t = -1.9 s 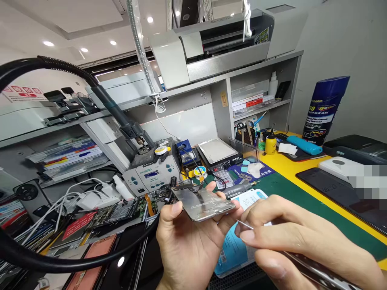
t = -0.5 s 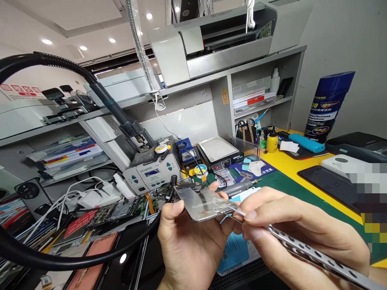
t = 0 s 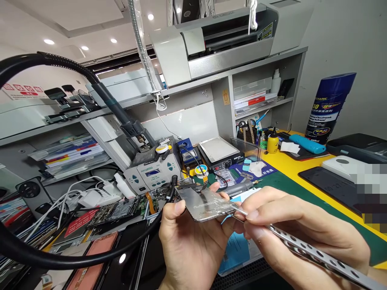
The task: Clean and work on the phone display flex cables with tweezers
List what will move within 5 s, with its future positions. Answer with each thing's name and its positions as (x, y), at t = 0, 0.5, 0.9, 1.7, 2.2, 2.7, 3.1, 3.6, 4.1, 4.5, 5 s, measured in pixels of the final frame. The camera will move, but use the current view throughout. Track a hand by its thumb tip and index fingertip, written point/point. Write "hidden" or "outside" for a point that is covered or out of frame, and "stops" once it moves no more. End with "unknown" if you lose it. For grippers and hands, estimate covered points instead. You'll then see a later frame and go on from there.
phone display panel with flex cables: (203, 202) (202, 203) (202, 205) (202, 206) (203, 204) (198, 203) (204, 203) (210, 195) (207, 196) stops
perforated metal tweezers: (294, 244) (295, 245) (295, 246) (295, 248) (297, 258) (285, 263) (284, 258) (290, 251) (291, 245) (291, 249) (294, 248)
left hand: (186, 200)/(215, 185) (185, 203)/(209, 176) (183, 205)/(215, 183) (183, 206)/(215, 181) (181, 203)/(214, 181) (178, 206)/(214, 179) (183, 207)/(212, 181) (191, 197)/(221, 190) (189, 191)/(210, 178) (190, 192)/(211, 180) (188, 193)/(213, 182)
right hand: (256, 229)/(250, 227) (256, 228)/(251, 227) (262, 228)/(256, 234) (257, 230)/(253, 237) (259, 239)/(255, 242) (258, 243)/(252, 260) (253, 237)/(240, 243) (250, 230)/(243, 241) (252, 224)/(246, 233) (254, 229)/(246, 238) (257, 229)/(249, 233)

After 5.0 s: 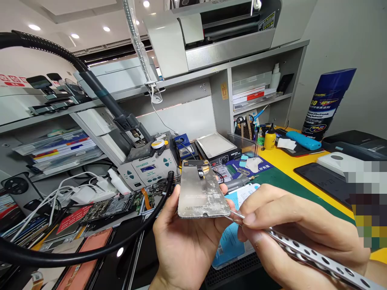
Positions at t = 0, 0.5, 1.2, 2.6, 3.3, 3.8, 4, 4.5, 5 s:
phone display panel with flex cables: (201, 193) (199, 193) (199, 192) (196, 195) (196, 196) (195, 197) (195, 197) (194, 198) (198, 203)
perforated metal tweezers: (293, 246) (291, 241) (293, 236) (286, 249) (287, 256) (287, 256) (287, 256) (284, 257) (277, 259)
left hand: (183, 188)/(209, 177) (181, 189)/(204, 180) (183, 188)/(204, 179) (178, 189)/(213, 178) (178, 189)/(217, 179) (179, 189)/(220, 180) (179, 189)/(220, 179) (176, 187)/(222, 178) (179, 190)/(226, 182)
right hand: (254, 225)/(246, 230) (258, 227)/(253, 232) (260, 213)/(249, 217) (258, 229)/(248, 234) (254, 227)/(243, 231) (254, 231)/(247, 236) (257, 236)/(250, 242) (251, 238)/(247, 241) (243, 241)/(237, 246)

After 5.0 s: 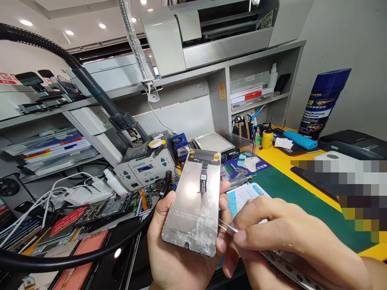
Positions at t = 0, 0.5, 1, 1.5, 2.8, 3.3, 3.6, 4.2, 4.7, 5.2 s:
phone display panel with flex cables: (195, 203) (200, 204) (201, 205) (201, 207) (207, 194) (186, 177) (190, 171) (189, 183) (204, 192) (200, 193)
perforated metal tweezers: (275, 260) (269, 253) (270, 254) (271, 254) (276, 154) (244, 176) (242, 186) (249, 176) (268, 222) (259, 232)
left hand: (176, 190)/(224, 182) (186, 189)/(231, 186) (187, 190)/(231, 187) (187, 190)/(232, 188) (187, 179)/(216, 188) (178, 173)/(186, 162) (199, 164)/(202, 157) (193, 171)/(200, 170) (204, 188)/(219, 187) (199, 188)/(215, 187)
right hand: (241, 242)/(235, 248) (241, 248)/(234, 254) (241, 239)/(233, 250) (240, 241)/(232, 246) (237, 164)/(233, 169) (216, 188)/(210, 188) (214, 200)/(210, 205) (225, 183)/(221, 189) (240, 213)/(230, 211) (246, 219)/(233, 225)

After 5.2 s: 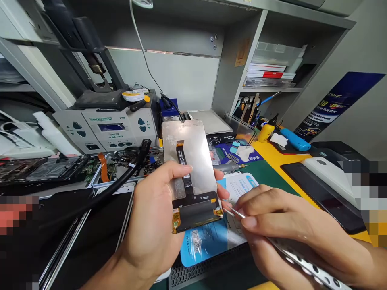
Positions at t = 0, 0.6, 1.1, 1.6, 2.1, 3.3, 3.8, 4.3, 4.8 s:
phone display panel with flex cables: (191, 175) (189, 176) (190, 176) (191, 177) (192, 180) (192, 173) (191, 175) (194, 181) (195, 182)
perforated metal tweezers: (281, 250) (279, 254) (280, 253) (281, 255) (283, 258) (280, 255) (282, 256) (285, 262) (287, 266)
left hand: (190, 167)/(218, 171) (189, 171)/(215, 170) (190, 167)/(217, 172) (190, 167)/(214, 174) (192, 168)/(218, 174) (192, 166)/(219, 175) (189, 167)/(219, 174) (190, 168)/(213, 161) (193, 167)/(216, 160)
right hand: (252, 220)/(242, 233) (248, 223)/(236, 240) (249, 226)/(235, 240) (247, 225)/(241, 245) (250, 226)/(240, 247) (254, 228)/(242, 246) (247, 231)/(237, 239) (250, 236)/(240, 251) (254, 241)/(244, 262)

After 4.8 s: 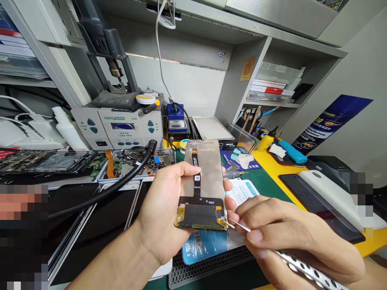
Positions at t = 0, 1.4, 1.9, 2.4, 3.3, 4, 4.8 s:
phone display panel with flex cables: (202, 183) (183, 163) (185, 164) (187, 167) (190, 171) (187, 167) (187, 167)
perforated metal tweezers: (284, 257) (272, 207) (268, 199) (269, 199) (264, 197) stops
left hand: (200, 169)/(222, 164) (184, 163)/(214, 162) (191, 165)/(217, 163) unknown
right hand: (255, 239)/(249, 249) (238, 217)/(236, 209) (238, 198)/(237, 203) (238, 196)/(239, 206) (236, 195)/(239, 207) (235, 195)/(239, 208) (244, 193)/(244, 205)

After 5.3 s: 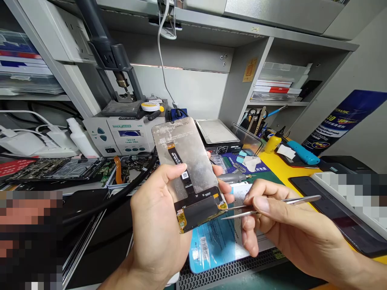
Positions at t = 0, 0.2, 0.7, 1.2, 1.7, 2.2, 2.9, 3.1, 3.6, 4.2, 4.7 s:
phone display panel with flex cables: (189, 173) (188, 173) (187, 173) (188, 176) (187, 174) (189, 173) (197, 174) (196, 174) (197, 173) (197, 173) (199, 177)
perforated metal tweezers: (272, 205) (267, 202) (261, 201) (259, 199) (262, 200) (272, 206) (293, 211) (293, 211) (284, 208) stops
left hand: (185, 165)/(207, 156) (184, 163)/(209, 159) (185, 164)/(210, 161) (186, 163)/(209, 160) (184, 163)/(215, 168) (191, 164)/(221, 169) (203, 174)/(228, 175) (206, 174)/(226, 173) (207, 179)/(217, 182) (207, 179)/(223, 175) (203, 171)/(229, 173)
right hand: (255, 199)/(259, 214) (251, 192)/(254, 211) (247, 192)/(254, 209) (243, 190)/(247, 203) (244, 187)/(247, 207) (257, 194)/(259, 209) (261, 203)/(265, 217) (262, 202)/(265, 215) (258, 200)/(266, 216) (258, 201)/(265, 216) (256, 204)/(262, 218)

